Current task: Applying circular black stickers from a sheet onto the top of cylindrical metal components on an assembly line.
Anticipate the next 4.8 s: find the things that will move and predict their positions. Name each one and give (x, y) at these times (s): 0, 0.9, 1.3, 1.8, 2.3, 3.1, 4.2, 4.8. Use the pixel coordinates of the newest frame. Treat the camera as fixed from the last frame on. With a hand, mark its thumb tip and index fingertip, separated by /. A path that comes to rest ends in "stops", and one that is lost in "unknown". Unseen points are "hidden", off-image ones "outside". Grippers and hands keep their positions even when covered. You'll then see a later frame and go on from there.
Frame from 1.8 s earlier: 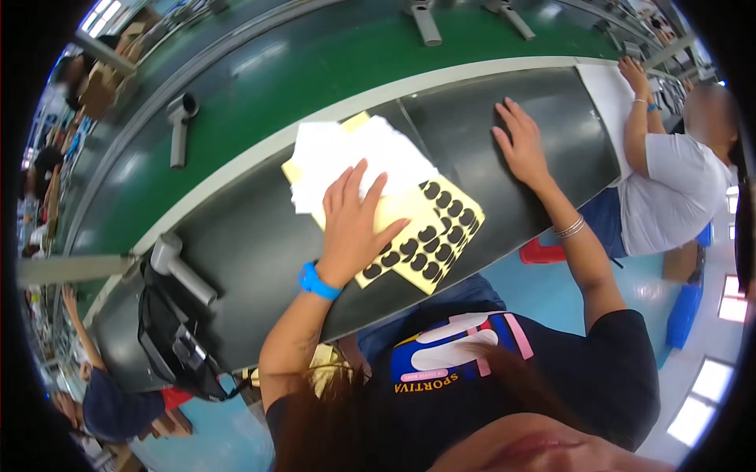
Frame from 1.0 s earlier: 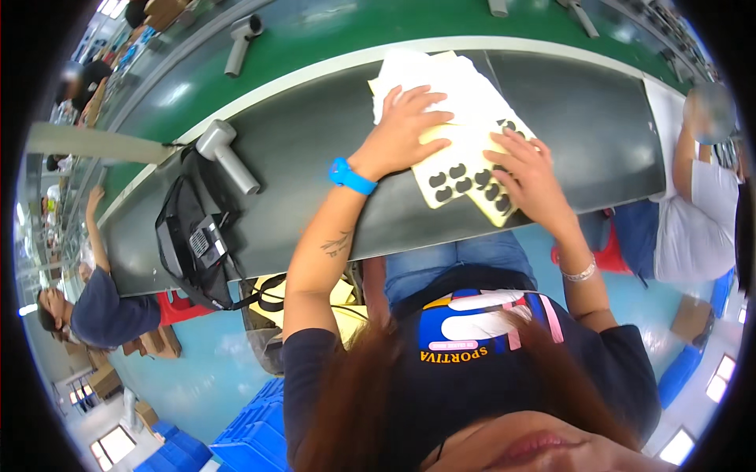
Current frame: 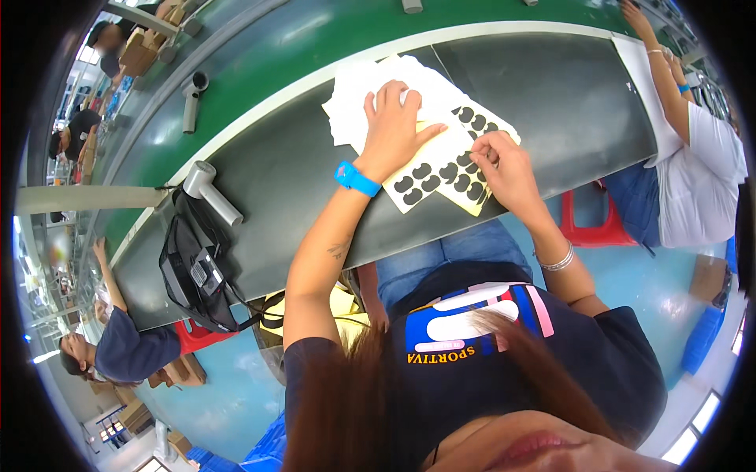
gray hair dryer housing: (411, 5) outside (392, 59) (412, 156) (418, 160) hidden (417, 158) (418, 159)
round black sticker: (468, 158) (519, 132) (519, 124) (458, 185) (458, 189) (456, 194) stops
left hand: (443, 131)/(417, 109) (375, 7)/(356, 11) (392, 85)/(385, 48) (437, 201)/(438, 158) (452, 214)/(446, 165) unknown
right hand: (475, 156)/(478, 149) (527, 130)/(529, 128) (528, 126)/(530, 123) (481, 183)/(496, 136) (481, 186)/(489, 148) (478, 187)/(487, 155) (481, 187)/(494, 151) (477, 187)/(490, 157)

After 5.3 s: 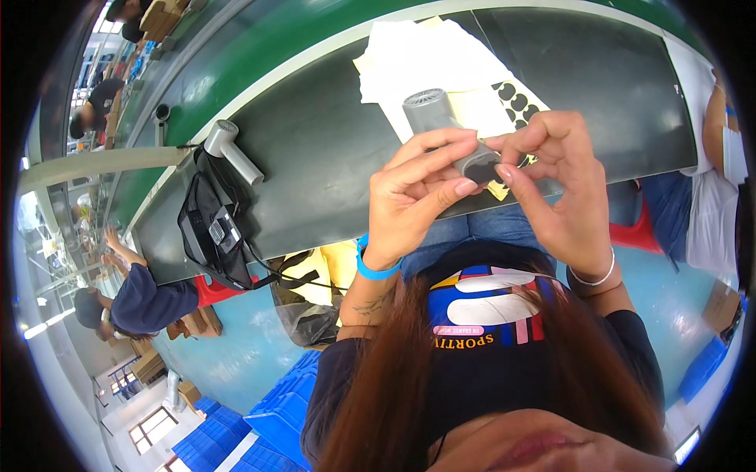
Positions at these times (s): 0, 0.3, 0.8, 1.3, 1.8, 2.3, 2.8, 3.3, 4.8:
gray hair dryer housing: (444, 126) (445, 127) (445, 127) (446, 127) (450, 128) (431, 135) outside (268, 15) (268, 15)
gray hair dryer housing: outside outside outside outside outside outside outside outside (459, 114)
round black sticker: (480, 171) (483, 171) (481, 172) (481, 171) (487, 172) (465, 178) hidden hidden hidden
left hand: (468, 185)/(470, 139) (475, 189)/(469, 136) (470, 187)/(468, 140) (470, 185)/(471, 143) (475, 186)/(477, 146) (457, 182)/(465, 148) outside outside (489, 182)/(494, 110)
right hand: (508, 167)/(522, 135) (511, 166)/(531, 134) (506, 168)/(527, 140) (507, 169)/(525, 139) (511, 169)/(531, 131) (469, 175)/(478, 142) (505, 116)/(502, 103) (494, 156)/(499, 148) (513, 151)/(535, 115)

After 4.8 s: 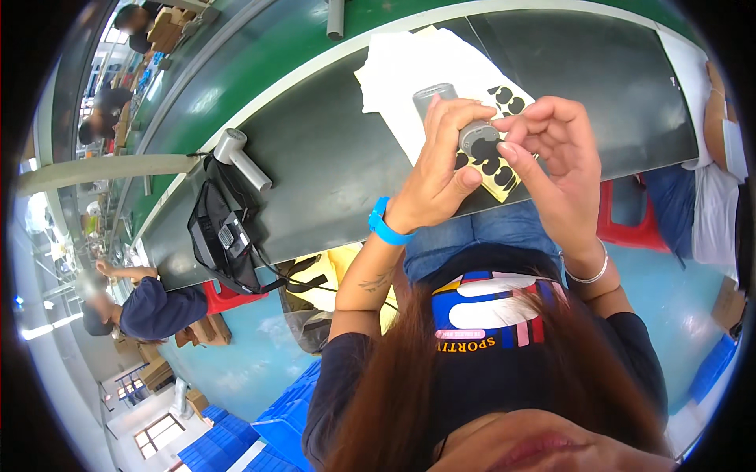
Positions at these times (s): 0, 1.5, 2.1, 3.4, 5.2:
gray hair dryer housing: (451, 114) (458, 111) (460, 113) outside (319, 18)
gray hair dryer housing: outside outside outside outside (433, 93)
left hand: (483, 178)/(487, 111) (491, 171)/(498, 125) (491, 169)/(499, 133) outside (437, 113)/(437, 72)
right hand: (506, 148)/(525, 111) (506, 156)/(524, 117) (505, 158)/(526, 117) (504, 114)/(510, 96) (490, 147)/(492, 138)

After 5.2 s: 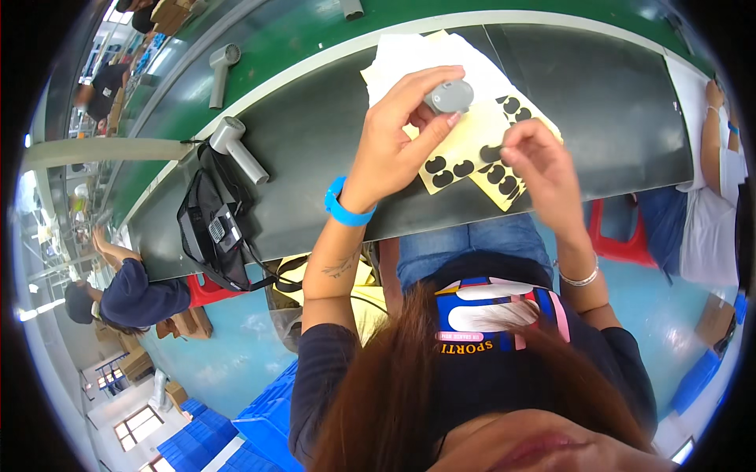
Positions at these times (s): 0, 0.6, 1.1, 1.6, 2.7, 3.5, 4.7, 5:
gray hair dryer housing: (445, 98) (465, 117) (466, 116) (467, 116) (469, 115) (465, 100) hidden hidden
gray hair dryer housing: hidden hidden hidden hidden hidden hidden (345, 4) (354, 23)
round black sticker: (491, 153) (505, 151) (503, 151) (503, 152) (506, 153) (443, 137) hidden hidden
left hand: (453, 118)/(457, 77) (489, 169)/(500, 119) (493, 172)/(505, 120) (491, 168)/(504, 121) (493, 166)/(507, 125) (475, 146)/(473, 117) (334, 15)/(326, 0) outside
right hand: (499, 156)/(502, 148) (523, 151)/(542, 115) (523, 153)/(541, 121) (523, 154)/(540, 122) (527, 156)/(543, 123) (513, 143)/(527, 103) (491, 137)/(489, 126) (473, 169)/(476, 160)

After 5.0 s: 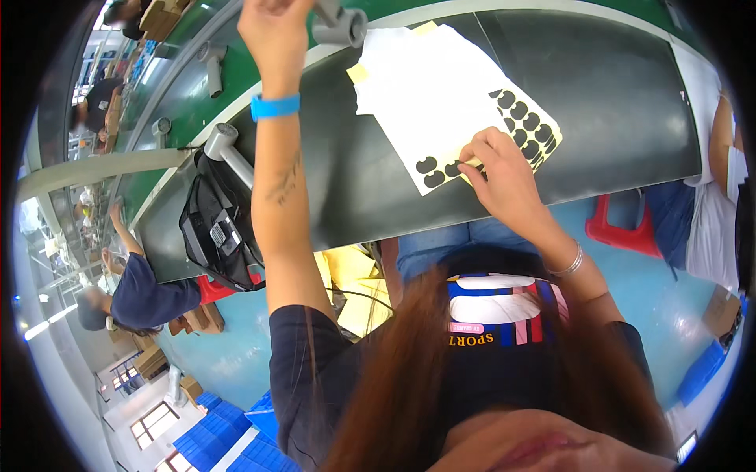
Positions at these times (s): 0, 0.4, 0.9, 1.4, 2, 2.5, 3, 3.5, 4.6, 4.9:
gray hair dryer housing: (337, 22) (429, 70) (453, 93) (466, 98) (466, 99) (466, 98) (469, 101) (459, 100) hidden hidden
round black sticker: (454, 169) (456, 168) (523, 158) (499, 139) (502, 139) (503, 139) (511, 143) (482, 140) hidden hidden
left hand: outside (426, 86)/(405, 46) (462, 131)/(464, 96) (478, 147)/(495, 108) (486, 157)/(499, 109) (488, 155)/(498, 111) (496, 162)/(506, 117) (476, 147)/(483, 103) outside (449, 97)/(447, 55)
right hand: (471, 166)/(474, 157) (469, 164)/(471, 158) (529, 154)/(548, 121) (519, 136)/(541, 99) (520, 137)/(543, 104) (519, 137)/(542, 105) (532, 142)/(550, 100) (528, 121)/(545, 83) (486, 133)/(478, 113) (453, 162)/(444, 142)

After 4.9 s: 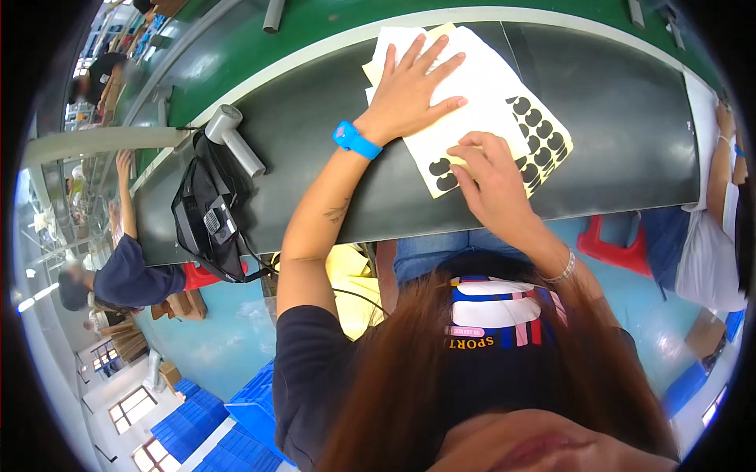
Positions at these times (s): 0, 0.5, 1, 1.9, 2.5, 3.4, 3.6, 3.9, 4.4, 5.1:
gray hair dryer housing: (635, 13) (635, 13) (635, 13) (635, 13) outside (445, 212) (479, 232) (514, 204) (517, 189) (535, 197)
round black sticker: (439, 166) (441, 166) (444, 168) (565, 23) (566, 48) (561, 128) (549, 156) (561, 183) (516, 195) (517, 193)
right hand: (461, 167)/(454, 147) (457, 171)/(452, 160) (459, 171)/(452, 157) (574, 31)/(577, 26) outside (572, 143)/(577, 131) (563, 166)/(567, 153) (565, 187)/(575, 180) (535, 195)/(570, 149) (536, 189)/(572, 154)

